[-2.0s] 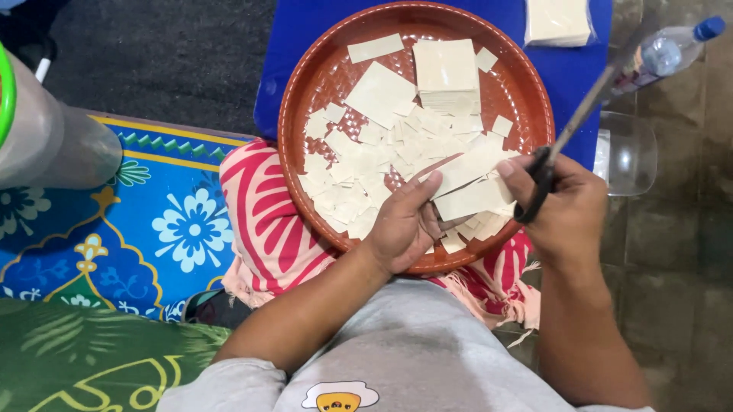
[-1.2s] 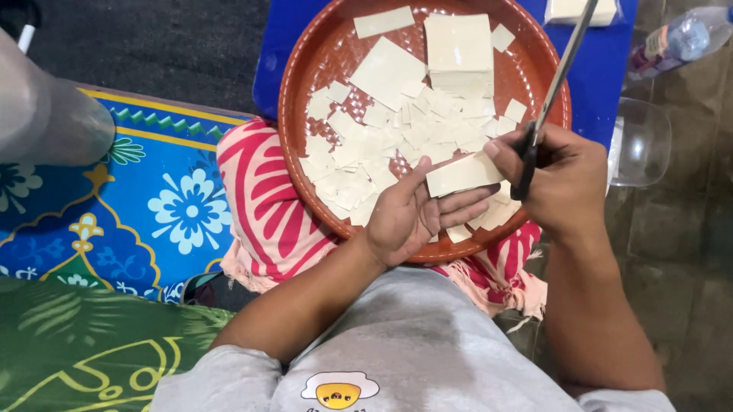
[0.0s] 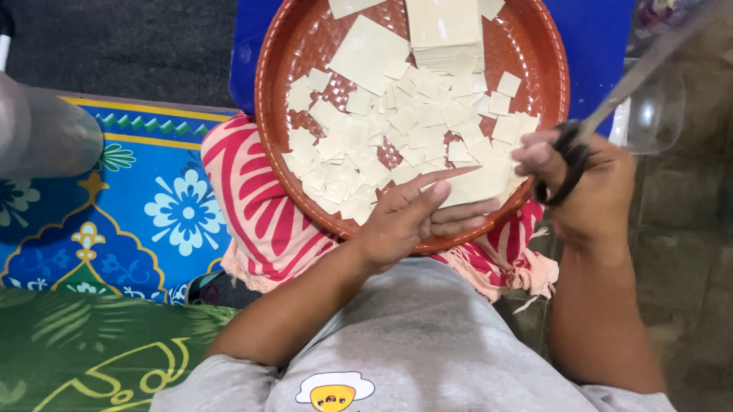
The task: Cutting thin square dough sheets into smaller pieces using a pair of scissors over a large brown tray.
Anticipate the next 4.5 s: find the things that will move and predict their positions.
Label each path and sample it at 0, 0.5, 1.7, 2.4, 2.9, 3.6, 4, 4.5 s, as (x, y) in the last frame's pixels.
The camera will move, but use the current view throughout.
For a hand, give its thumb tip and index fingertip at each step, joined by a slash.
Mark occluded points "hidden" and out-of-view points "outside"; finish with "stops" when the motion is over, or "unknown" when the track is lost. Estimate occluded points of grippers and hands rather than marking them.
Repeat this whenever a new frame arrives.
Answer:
black-handled scissors: (589, 128) (570, 162) (554, 154) (567, 156) (578, 166) (578, 196) (534, 143) (552, 146)
stacked dough strips: (472, 187) (462, 196) (451, 192) (461, 191) (467, 186) (468, 185) (453, 183) (455, 177)
left hand: (445, 182)/(476, 169) (434, 190)/(465, 184) (402, 204)/(443, 161) (420, 192)/(450, 161) (438, 194)/(457, 174) (424, 193)/(436, 173) (409, 178)/(416, 150) (418, 180)/(416, 169)
right hand: (532, 151)/(537, 140) (510, 203)/(514, 186) (498, 192)/(502, 177) (506, 190)/(513, 176) (508, 188)/(521, 172) (502, 198)/(509, 182) (488, 184)/(497, 177) (495, 179)/(511, 164)

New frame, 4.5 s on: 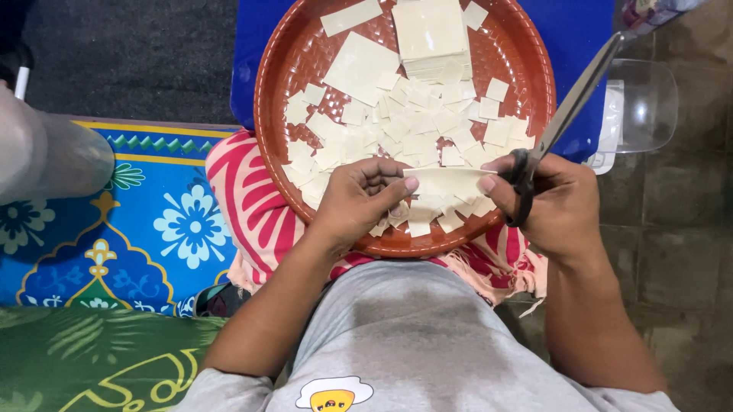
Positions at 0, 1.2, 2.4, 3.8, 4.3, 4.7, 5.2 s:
black-handled scissors: (539, 149) (537, 143) (459, 205) (456, 198) stops
stacked dough strips: (447, 182) (417, 115) (455, 99) (449, 104) stops
left hand: (410, 186)/(408, 176) (396, 119)/(397, 111) (441, 109)/(445, 85) (428, 106)/(421, 105) stops
right hand: (485, 183)/(501, 168) (480, 168)/(492, 166) (434, 262)/(432, 246) (433, 245)/(430, 238) (433, 241)/(431, 236) stops

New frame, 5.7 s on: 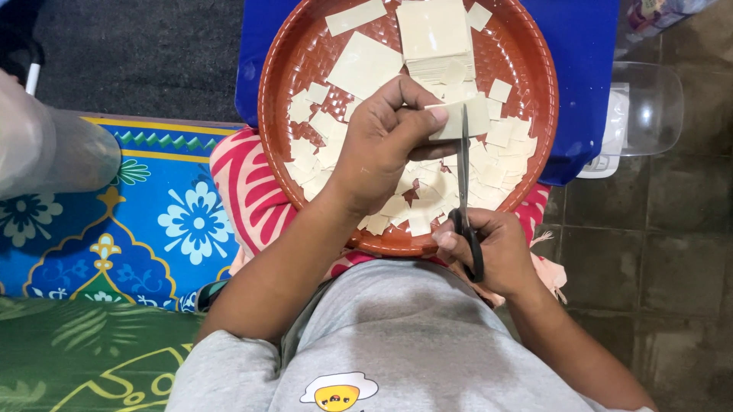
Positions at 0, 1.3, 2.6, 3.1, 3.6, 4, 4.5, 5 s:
black-handled scissors: (464, 197) (443, 197) (448, 201) (438, 205) (443, 226) (458, 207) (463, 207) (470, 208)
stacked dough strips: (456, 119) (421, 134) (424, 144) (425, 140) (413, 111) (436, 121) (449, 120) (464, 143)
left hand: (435, 119)/(428, 118) (392, 121)/(407, 120) (411, 138)/(420, 121) (411, 133)/(409, 123) (382, 109)/(373, 102) (409, 118)/(391, 104) (423, 123)/(403, 108) (440, 140)/(424, 120)
right hand: (438, 240)/(439, 241) (422, 230)/(438, 246) (428, 242)/(441, 249) (421, 233)/(442, 251) (429, 266)/(449, 265) (439, 261)/(445, 250) (438, 258)/(444, 243) (440, 267)/(448, 246)

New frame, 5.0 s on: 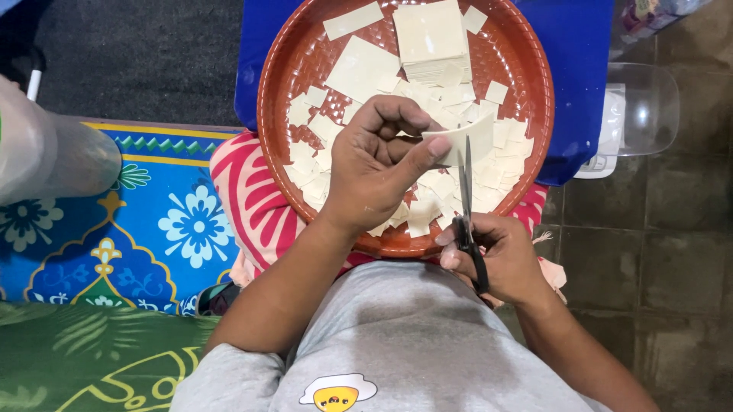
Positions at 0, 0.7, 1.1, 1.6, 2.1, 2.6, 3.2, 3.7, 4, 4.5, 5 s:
black-handled scissors: (467, 208) (465, 206) (465, 202) (456, 198) (454, 200) (456, 204) (456, 204) (456, 201) (456, 201) (452, 199) (496, 196)
stacked dough strips: (460, 143) (458, 146) (462, 139) (452, 135) (453, 140) (453, 129) (451, 129) (452, 137) (451, 136) (443, 131) (407, 125)
left hand: (437, 140)/(422, 121) (428, 147)/(431, 116) (416, 149)/(450, 106) (422, 136)/(454, 107) (428, 139)/(453, 106) (421, 132)/(450, 99) (419, 131)/(448, 100) (424, 138)/(453, 108) (421, 137)/(451, 107) (414, 130)/(443, 104) (392, 130)/(399, 108)
right hand: (439, 267)/(446, 246) (439, 258)/(448, 246) (434, 248)/(443, 245) (434, 239)/(439, 242) (430, 244)/(434, 242) (433, 251)/(434, 243) (436, 252)/(436, 245) (434, 246)/(438, 248) (434, 244)/(441, 249) (434, 236)/(446, 253) (482, 226)/(475, 233)

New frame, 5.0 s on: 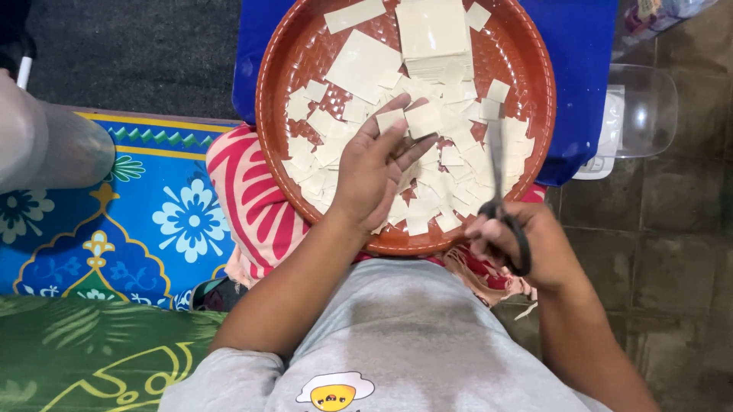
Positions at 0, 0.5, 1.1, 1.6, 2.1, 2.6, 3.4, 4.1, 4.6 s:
black-handled scissors: (498, 195) (572, 179) (556, 195) (545, 197) (557, 196) (572, 220) (532, 213) stops
square dough sheet: (363, 65) (363, 65) (363, 65) (363, 65) (363, 65) (363, 65) (363, 65) (381, 70) (390, 72)
left hand: (395, 126)/(402, 104) (403, 157)/(393, 105) (410, 205)/(415, 173) (409, 196)/(408, 188) (382, 204)/(389, 185) (389, 199)/(389, 195) (382, 179)/(388, 172) (378, 66)/(385, 51) (383, 69)/(382, 60)
right hand: (484, 225)/(477, 232) (541, 205)/(525, 203) (512, 204)/(515, 201) (504, 205)/(509, 201) (514, 201)/(515, 202) (541, 200)/(524, 211) (504, 210)/(504, 221) stops

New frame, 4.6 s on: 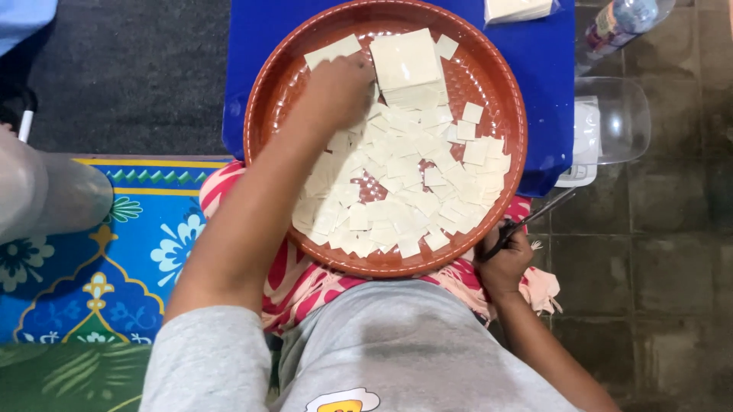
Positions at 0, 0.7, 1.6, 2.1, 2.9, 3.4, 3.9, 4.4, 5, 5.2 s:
black-handled scissors: (522, 222) (520, 221) (557, 240) (518, 178) (560, 160) (514, 167) (518, 175) (521, 169) (545, 153) (518, 148)
square dough sheet: (364, 98) (375, 104) (388, 118) (439, 204) (435, 203) (430, 202) (432, 213) (432, 219) (444, 196) (443, 196)
left hand: (364, 93)/(362, 84) (382, 94)/(376, 74) (368, 99)/(367, 97) (424, 209)/(414, 196) (392, 176)/(387, 142) (432, 214)/(434, 192) (426, 214)/(434, 195) (429, 215)/(436, 196) (432, 202)/(430, 171) (426, 193)/(429, 159)
right hand: (488, 226)/(489, 231) (488, 226)/(492, 228) (526, 226)/(515, 230) (451, 211)/(464, 179) (495, 182)/(496, 173) (446, 200)/(458, 186) (446, 202)/(459, 187) (452, 203)/(460, 189) (468, 169)/(480, 157) (440, 196)/(463, 147)

